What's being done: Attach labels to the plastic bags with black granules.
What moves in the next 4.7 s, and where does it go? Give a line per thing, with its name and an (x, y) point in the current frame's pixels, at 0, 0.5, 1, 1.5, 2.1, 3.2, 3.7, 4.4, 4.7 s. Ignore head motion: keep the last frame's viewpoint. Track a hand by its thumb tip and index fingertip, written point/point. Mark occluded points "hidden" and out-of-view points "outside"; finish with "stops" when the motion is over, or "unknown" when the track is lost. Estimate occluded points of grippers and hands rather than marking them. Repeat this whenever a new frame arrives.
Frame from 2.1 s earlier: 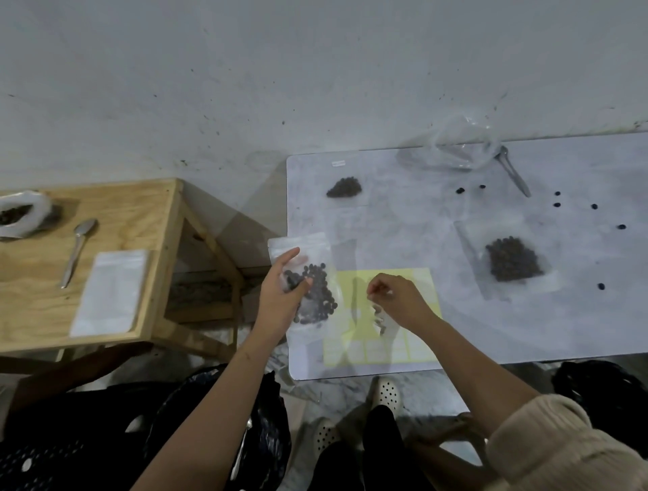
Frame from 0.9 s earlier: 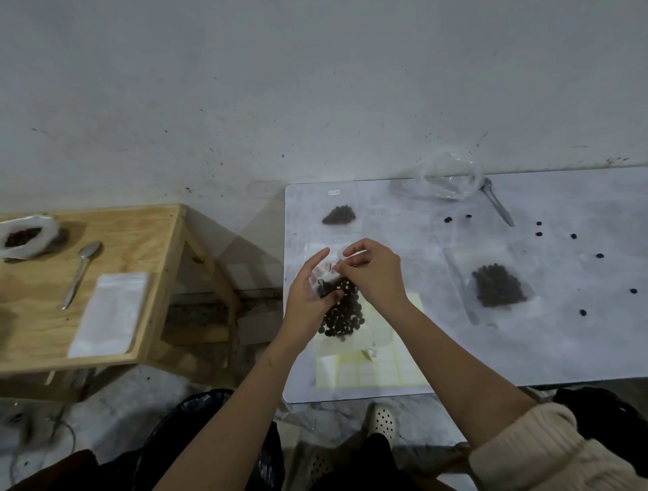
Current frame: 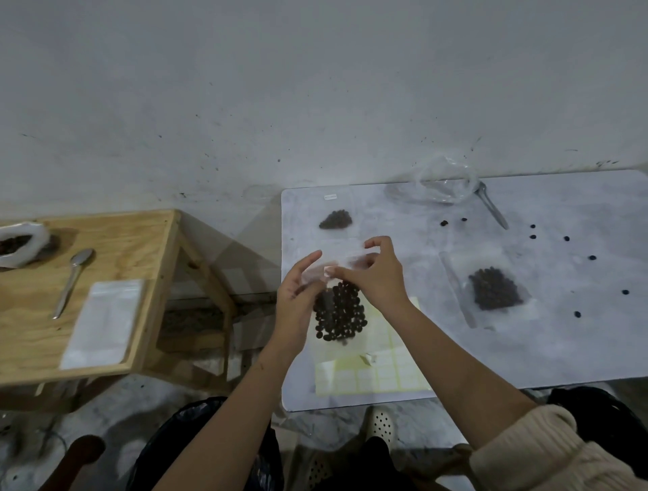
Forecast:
clear zip bag of black granules: (339, 302) (325, 295) (343, 254) (341, 217) (338, 216) stops
clear zip bag of black granules: (492, 284) (492, 284) (492, 284) (492, 284) (492, 284) (466, 281) (330, 297) (304, 333) (321, 324)
small white label: (330, 270) (327, 264) (342, 227) (339, 191) (333, 194) stops
left hand: (327, 279)/(323, 254) (317, 261)/(317, 244) (338, 232)/(336, 210) (329, 194)/(324, 182) (321, 193)/(309, 184) (468, 272)/(446, 257) (328, 280)/(327, 268) (300, 325)/(298, 310) (320, 310)/(316, 288)
right hand: (326, 269)/(362, 246) (336, 259)/(356, 240) (347, 229)/(367, 212) (353, 202)/(362, 187) (352, 197)/(351, 188) (495, 288)/(504, 269) (389, 305)/(382, 295) (366, 335)/(363, 337) (367, 296)/(363, 296)

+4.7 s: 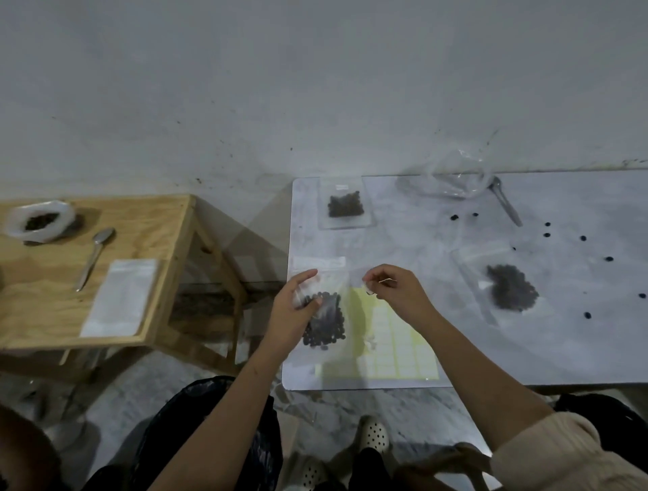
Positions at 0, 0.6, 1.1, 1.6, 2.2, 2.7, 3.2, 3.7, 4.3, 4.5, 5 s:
clear zip bag of black granules: (323, 310) (347, 293) (348, 293) (345, 289) (363, 270) (359, 245) (350, 226) (344, 221) (341, 223) (344, 225) (346, 229)
small white label: (367, 283) (346, 256) (345, 256) (337, 252) (368, 234) (362, 205) (347, 182) (343, 177) (342, 181) (347, 183) (350, 193)
left hand: (321, 295)/(318, 273) (346, 287)/(342, 248) (347, 287)/(343, 247) (334, 255)/(331, 241) (360, 231)/(359, 216) (357, 211)/(347, 188) (343, 186)/(337, 166) (338, 180)/(331, 160) (335, 183)/(333, 162) (336, 185)/(337, 162) (335, 195)/(337, 172)
right hand: (369, 284)/(365, 283) (347, 256)/(351, 248) (343, 256)/(350, 248) (338, 248)/(366, 229) (373, 235)/(389, 211) (373, 211)/(387, 183) (359, 187)/(357, 176) (350, 181)/(352, 168) (351, 179)/(350, 179) (357, 182)/(354, 181) (358, 189)/(356, 193)

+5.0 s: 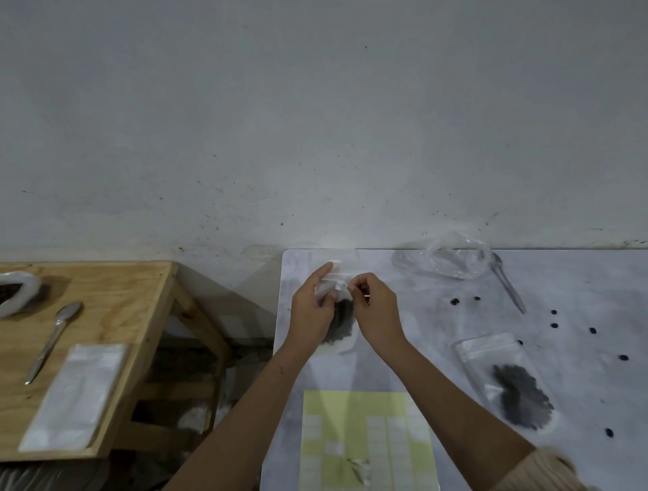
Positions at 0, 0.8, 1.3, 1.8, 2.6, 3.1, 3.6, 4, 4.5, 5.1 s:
clear zip bag of black granules: (339, 314) (330, 315) (337, 319) (339, 319) (337, 306) (340, 289) (336, 285) (338, 284) (338, 280) (341, 278)
small white label: (343, 289) (349, 287) (339, 289) (340, 287) (340, 279) (341, 267) (331, 266) (334, 266) (338, 263) (340, 260)
left hand: (327, 291)/(330, 264) (325, 291)/(323, 264) (336, 293)/(332, 266) (337, 293)/(333, 264) (330, 278)/(330, 255) (332, 256)/(332, 243) (333, 261)/(320, 250) (327, 277)/(316, 264) (324, 275)/(318, 261) (332, 276)/(329, 265)
right hand: (352, 285)/(350, 288) (356, 284)/(357, 286) (343, 284)/(350, 285) (343, 282)/(351, 284) (348, 267)/(358, 258) (349, 265)/(359, 244) (348, 268)/(349, 258) (336, 284)/(343, 266) (324, 306)/(342, 272) (338, 314)/(354, 275)

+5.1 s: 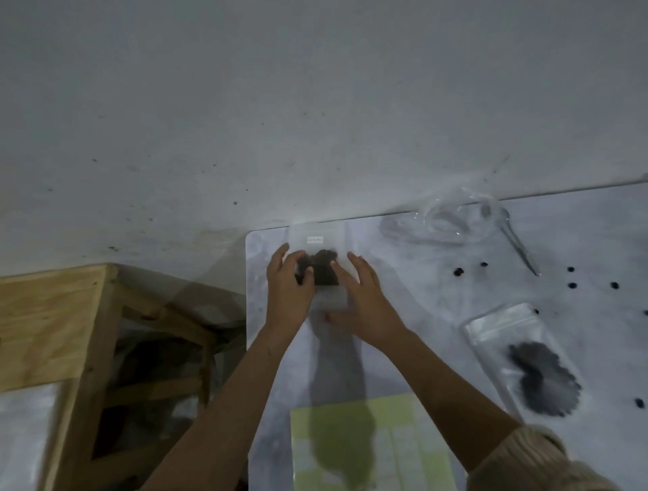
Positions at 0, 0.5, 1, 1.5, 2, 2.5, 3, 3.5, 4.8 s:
clear zip bag of black granules: (532, 368) (507, 357) (496, 349) (345, 379) (263, 441) (287, 447) (315, 455) (324, 460) (330, 476)
small white label: hidden hidden hidden hidden hidden (371, 470) (306, 489) (299, 488) (300, 474)
left hand: (306, 265)/(302, 250) (495, 370)/(473, 333) (517, 376)/(483, 344) (358, 410)/(347, 375) (268, 477)/(251, 457) outside/(262, 438) outside/(287, 445) outside/(294, 453) outside/(300, 450)
right hand: (320, 312)/(334, 259) (558, 371)/(568, 343) (563, 397)/(563, 365) (412, 429)/(409, 405) (371, 488)/(376, 481) (380, 460)/(376, 471) (306, 473)/(326, 475) (300, 474)/(320, 474) (296, 465)/(349, 432)

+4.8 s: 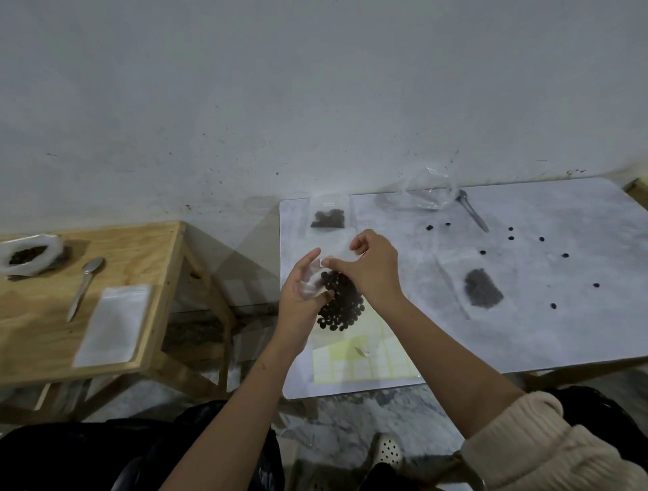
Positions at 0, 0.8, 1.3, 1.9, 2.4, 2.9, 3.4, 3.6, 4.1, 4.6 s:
clear zip bag of black granules: (338, 296) (350, 253) (348, 234) (333, 231) (333, 224) (336, 222) (336, 211) stops
clear zip bag of black granules: (480, 283) (480, 283) (480, 283) (480, 283) (480, 283) (480, 283) (480, 283) (480, 283) (465, 289) (365, 278)
small white label: (324, 263) (349, 230) (344, 215) (329, 213) (329, 209) (334, 204) (331, 197) stops
left hand: (337, 296)/(324, 253) (348, 226)/(344, 211) (341, 202)/(337, 193) (327, 199)/(310, 189) (324, 210)/(309, 205) (325, 212)/(309, 207) (332, 196)/(318, 183) (403, 231)/(399, 218) (461, 275)/(446, 258) (360, 261)/(358, 249)
right hand: (322, 259)/(350, 249) (357, 218)/(367, 204) (349, 207)/(359, 188) (341, 207)/(345, 196) (334, 211)/(342, 202) (325, 230)/(348, 213) (361, 218)/(375, 204) (442, 237)/(449, 228) (484, 289)/(489, 272) (410, 285)/(407, 275)

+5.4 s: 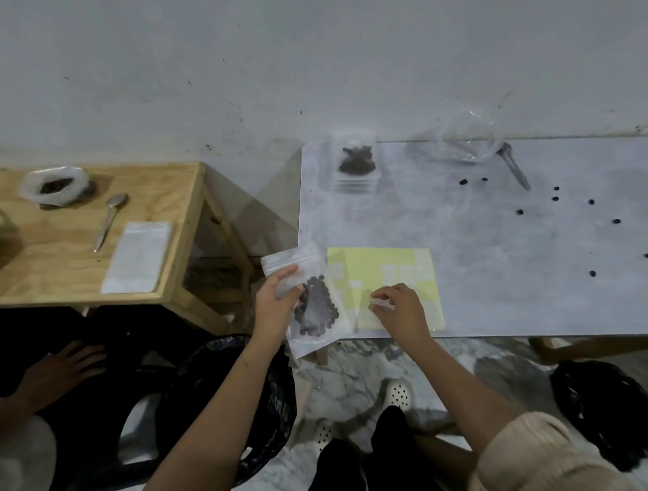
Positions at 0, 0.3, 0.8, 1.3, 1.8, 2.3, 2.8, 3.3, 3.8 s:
clear zip bag of black granules: (309, 299) (316, 300) (329, 296) (364, 295) (362, 295) (352, 290) (350, 286) stops
small white label: hidden hidden (377, 299) (372, 267) (358, 265) (356, 262) (356, 257) stops
left hand: (302, 287)/(298, 269) (308, 287)/(304, 270) (325, 279)/(323, 264) (360, 284)/(357, 253) (363, 281)/(363, 249) (347, 262)/(345, 247) (346, 256)/(344, 242) stops
right hand: (371, 306)/(371, 298) (367, 307)/(368, 300) (381, 302)/(379, 303) (378, 269)/(375, 271) (366, 268)/(360, 263) (371, 266)/(358, 259) (364, 258)/(371, 251) (367, 253)/(370, 253) (372, 256)/(369, 259)

